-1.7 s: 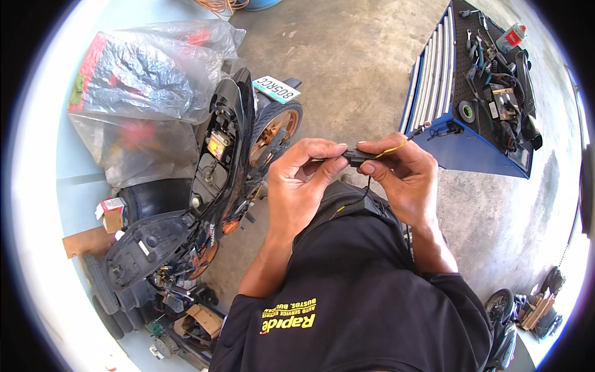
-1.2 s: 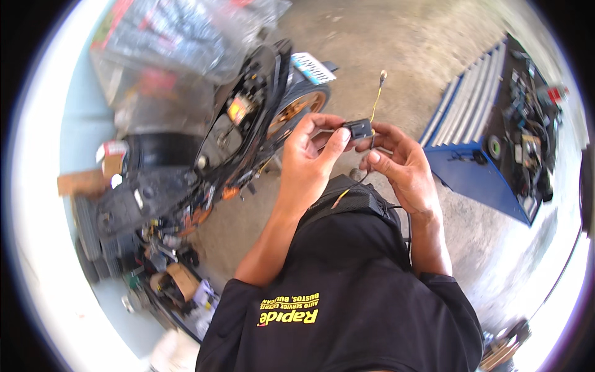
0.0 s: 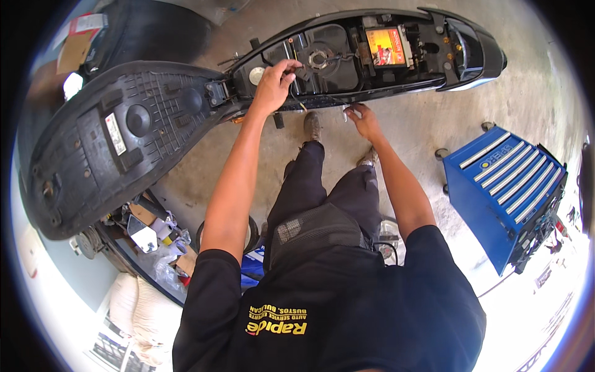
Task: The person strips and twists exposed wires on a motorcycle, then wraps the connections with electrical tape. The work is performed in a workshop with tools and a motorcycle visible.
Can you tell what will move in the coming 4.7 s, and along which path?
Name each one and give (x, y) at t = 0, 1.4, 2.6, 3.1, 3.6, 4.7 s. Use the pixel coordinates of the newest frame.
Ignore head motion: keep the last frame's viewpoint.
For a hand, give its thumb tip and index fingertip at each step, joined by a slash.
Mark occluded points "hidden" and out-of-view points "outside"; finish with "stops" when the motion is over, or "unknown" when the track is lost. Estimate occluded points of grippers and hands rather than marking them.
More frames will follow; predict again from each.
thin white wire piece: hidden (431, 206) (457, 229) (527, 282) (526, 229) hidden
left hand: (294, 76)/(299, 66) (345, 107)/(349, 103) (317, 82)/(324, 82) (313, 76)/(313, 66) (317, 94)/(317, 87) (331, 135)/(330, 129)
right hand: (347, 112)/(351, 106) (355, 125)/(357, 132) (471, 228)/(472, 225) (519, 297)/(519, 295) (521, 241)/(521, 239) (340, 130)/(342, 127)

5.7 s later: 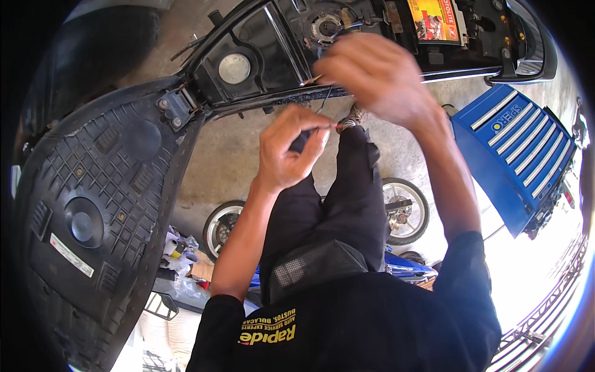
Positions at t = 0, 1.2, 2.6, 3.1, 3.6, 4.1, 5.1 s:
small black module with yellow and black wires: (301, 141) hidden hidden hidden hidden (369, 143) (355, 146)
black motorcycle wire lead: (324, 104) (380, 87) (393, 83) (388, 76) (386, 75) (378, 94) (367, 93)
left hand: (327, 129)/(330, 126) (372, 96)/(370, 84) (384, 88)/(379, 72) (376, 77)/(369, 72) (373, 78)/(369, 74) (368, 92)/(370, 84) (361, 93)/(359, 89)
right hand: (340, 82)/(334, 72) (412, 91)/(412, 83) (407, 91)/(411, 85) (398, 85)/(402, 73) (393, 87)/(397, 75) (388, 103)/(379, 103) (371, 96)/(369, 91)

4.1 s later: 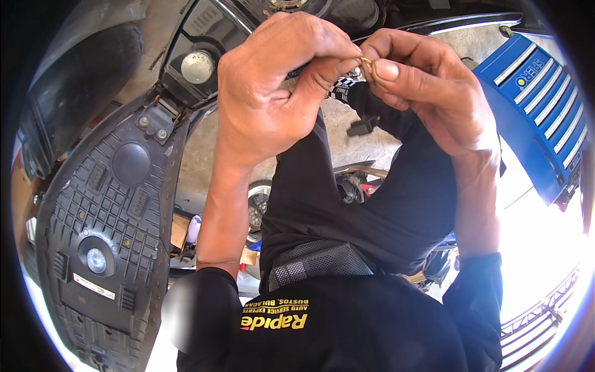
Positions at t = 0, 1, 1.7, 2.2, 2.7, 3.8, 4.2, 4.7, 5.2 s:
small black module with yellow and black wires: (363, 126) (343, 132) hidden hidden hidden (386, 74) (375, 82) (371, 80) (402, 28)
black motorcycle wire lead: (361, 60) (344, 62) (338, 54) (325, 47) (331, 52) (309, 54) (290, 63) (295, 64) (329, 47)
left hand: (346, 60)/(344, 50) (337, 63)/(331, 59) (327, 65)/(321, 54) (308, 54)/(301, 47) (323, 56)/(317, 46) (301, 59)/(310, 57) (319, 80)/(308, 67) (311, 73)/(308, 60) (324, 53)/(323, 45)
right hand: (375, 72)/(366, 72) (350, 65)/(348, 59) (346, 59)/(350, 47) (344, 53)/(337, 37) (345, 46)/(333, 56) (332, 52)/(332, 47) (334, 61)/(331, 54) (340, 64)/(334, 50) (341, 62)/(345, 54)

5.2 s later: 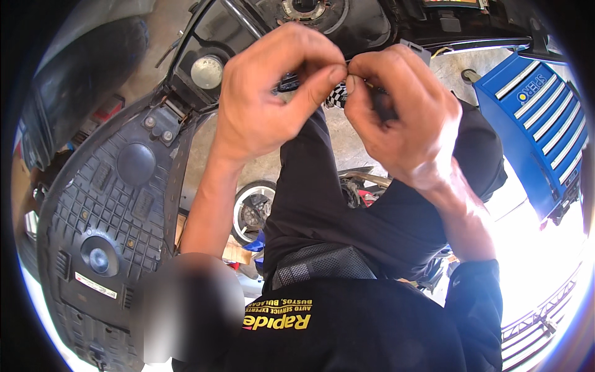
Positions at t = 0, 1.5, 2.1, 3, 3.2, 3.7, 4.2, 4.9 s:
roll of black electrical tape: hidden hidden hidden (568, 251) (568, 251) hidden hidden outside
black motorcycle wire lead: (342, 67) (348, 100) (322, 97) hidden hidden hidden hidden (404, 365)
left hand: (338, 73)/(337, 65) (337, 108)/(340, 95) (322, 103)/(327, 95) (326, 102)/(324, 95) (333, 104)/(331, 97) (333, 112)/(332, 90) (332, 241)/(330, 232) (447, 367)/outside
right hand: (353, 83)/(357, 76) (358, 103)/(359, 104) (350, 126)/(355, 106) (487, 190)/(488, 173) (490, 224)/(490, 215) (556, 192)/(559, 190) (568, 171)/(566, 173) (450, 354)/(461, 363)

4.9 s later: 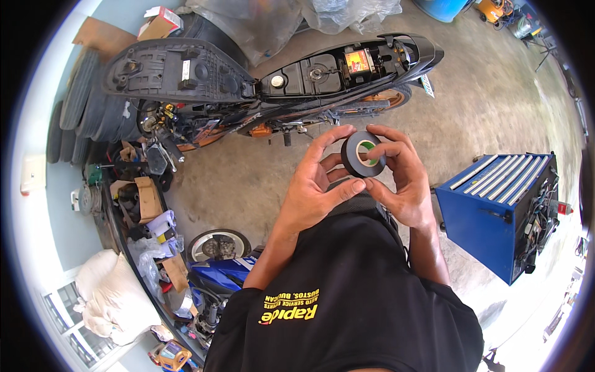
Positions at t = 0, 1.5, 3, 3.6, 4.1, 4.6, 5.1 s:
roll of black electrical tape: (363, 154) (357, 155) (363, 168) (383, 183) (412, 164) (343, 117) (357, 150)
left hand: (363, 182)/(346, 126) (342, 174)/(335, 162) (348, 179)/(347, 166) (367, 185)/(361, 178) (380, 174)/(376, 170) (336, 131)/(336, 131) (319, 119)/(319, 118)
right hand: (364, 183)/(370, 149) (353, 177)/(365, 154) (351, 187)/(367, 163) (378, 185)/(390, 175) (384, 178)/(397, 175) (347, 139)/(349, 126) (352, 135)/(354, 136)

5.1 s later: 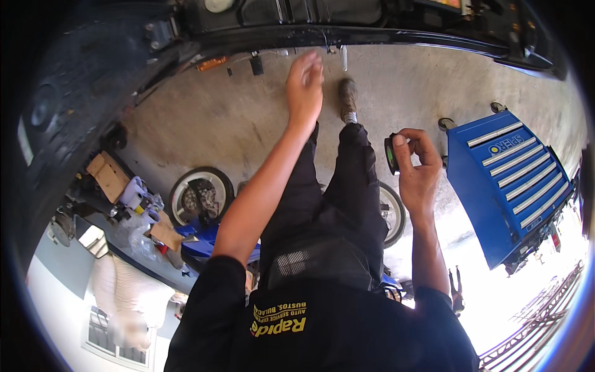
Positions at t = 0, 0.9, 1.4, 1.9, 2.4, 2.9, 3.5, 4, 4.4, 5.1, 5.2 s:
small black module with yellow and black wires: hidden hidden hidden (319, 134) (302, 144) (311, 141) (321, 138) (321, 136) (321, 135) (322, 126) (317, 122)
roll of black electrical tape: (392, 154) (355, 111) (348, 114) (317, 104) (312, 107) (306, 110) (290, 104) (300, 106) (306, 107) (289, 107) (288, 117)
black motorcycle wire lead: (303, 60) (332, 73) (340, 85) (341, 86) (352, 86) (343, 79) (339, 84) (342, 87) (341, 78) (354, 74) (351, 74)
left hand: (320, 64)/(318, 57) (323, 106)/(324, 101) (320, 113)/(321, 108) (319, 111)/(325, 114) (321, 122)/(315, 116) (312, 120)/(313, 122) (304, 120)/(312, 122) (306, 116)/(313, 119) (306, 116)/(315, 119) (285, 115)/(302, 99) (296, 131)/(295, 108)
right hand: (394, 138)/(397, 136) (339, 110)/(339, 105) (328, 113)/(330, 109) (329, 109)/(328, 102) (332, 114)/(322, 110) (324, 117)/(320, 101) (309, 109)/(300, 98) (308, 115)/(307, 96) (315, 103)/(317, 97) (314, 101)/(324, 98) (314, 101)/(324, 100)

